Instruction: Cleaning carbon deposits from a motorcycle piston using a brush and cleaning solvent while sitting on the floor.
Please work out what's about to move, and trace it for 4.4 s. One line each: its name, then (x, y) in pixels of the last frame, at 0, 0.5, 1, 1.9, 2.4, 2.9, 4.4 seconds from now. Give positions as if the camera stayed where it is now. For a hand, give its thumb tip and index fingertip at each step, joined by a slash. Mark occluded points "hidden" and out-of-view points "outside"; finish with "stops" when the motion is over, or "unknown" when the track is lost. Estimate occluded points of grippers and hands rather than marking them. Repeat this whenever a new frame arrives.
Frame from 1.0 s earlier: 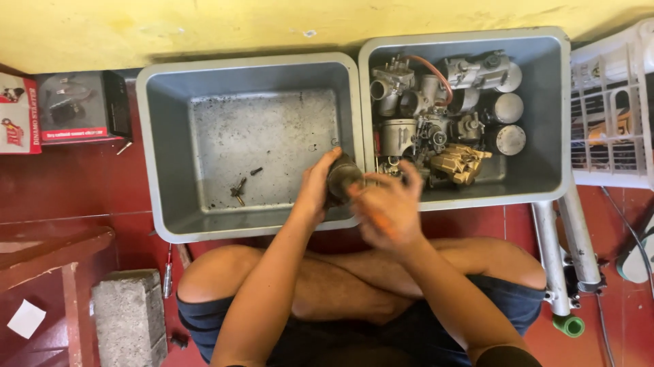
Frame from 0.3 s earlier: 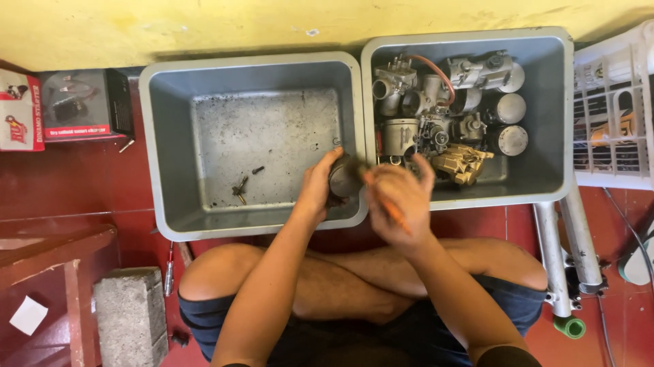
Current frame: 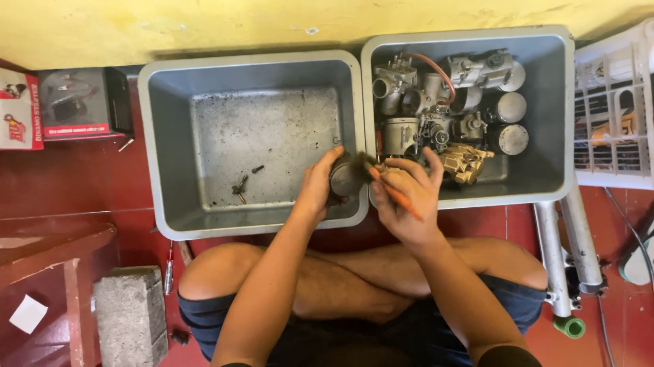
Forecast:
orange-handled brush: (389, 190) (364, 219) (377, 202) (377, 202) (355, 219) (378, 204) (383, 197)
right hand: (370, 184)/(375, 185) (349, 202)/(353, 202) (359, 196)/(365, 199) (360, 192)/(365, 196) (345, 206)/(349, 208) (359, 196)/(365, 200) (365, 191)/(369, 195)

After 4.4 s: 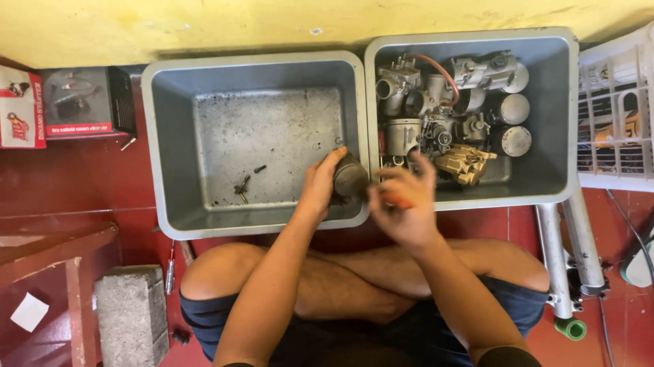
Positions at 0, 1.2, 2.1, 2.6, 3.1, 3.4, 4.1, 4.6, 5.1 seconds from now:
dark metal piston: (348, 176) (348, 175) (348, 174) (341, 165) (339, 163) (330, 158) (318, 155) (323, 163) (328, 167)
orange-handled brush: (385, 197) (385, 191) (361, 212) (376, 208) (394, 196) (379, 206) (368, 214) (384, 204) (382, 199)
left hand: (347, 146)/(345, 162) (345, 144)/(348, 162) (343, 144)/(345, 157) (330, 136)/(344, 152) (325, 139)/(340, 150) (329, 143)/(317, 134) (314, 156)/(302, 126) (319, 152)/(319, 138) (317, 160)/(329, 139)
right hand: (367, 191)/(372, 195) (369, 189)/(372, 185) (349, 202)/(352, 202) (360, 198)/(361, 198) (369, 197)/(374, 194) (360, 197)/(356, 190) (357, 205)/(355, 200) (360, 200)/(358, 196) (369, 199)/(374, 194)

